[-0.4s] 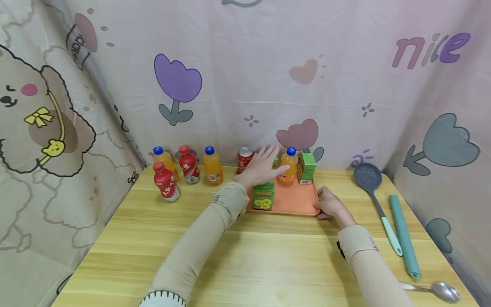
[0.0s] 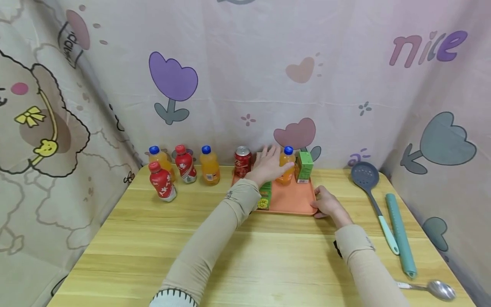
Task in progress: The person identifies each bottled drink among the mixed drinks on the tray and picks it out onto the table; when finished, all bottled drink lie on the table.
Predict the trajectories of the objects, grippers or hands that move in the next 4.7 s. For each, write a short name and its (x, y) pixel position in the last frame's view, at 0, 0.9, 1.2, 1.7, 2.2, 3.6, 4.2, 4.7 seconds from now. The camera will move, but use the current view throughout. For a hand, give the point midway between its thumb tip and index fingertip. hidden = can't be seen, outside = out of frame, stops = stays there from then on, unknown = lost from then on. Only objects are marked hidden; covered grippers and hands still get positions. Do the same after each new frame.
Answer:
orange soda bottle with blue cap: (286, 165) (286, 165) (288, 167) (290, 167) (294, 163) (260, 167) (224, 174) (204, 182)
left hand: (282, 153) (282, 158) (284, 161) (288, 161) (293, 156) (252, 147) (214, 157) (194, 170)

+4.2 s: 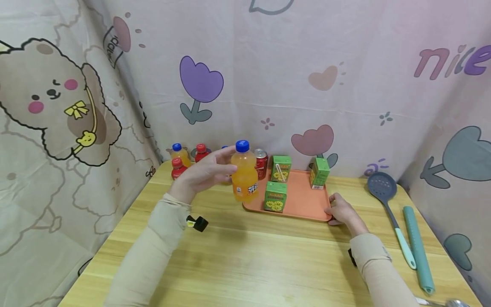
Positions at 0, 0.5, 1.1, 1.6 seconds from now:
orange soda bottle with blue cap: (245, 173) (224, 180) (209, 178) (209, 177)
left hand: (236, 157) (216, 168) (202, 169) (201, 167)

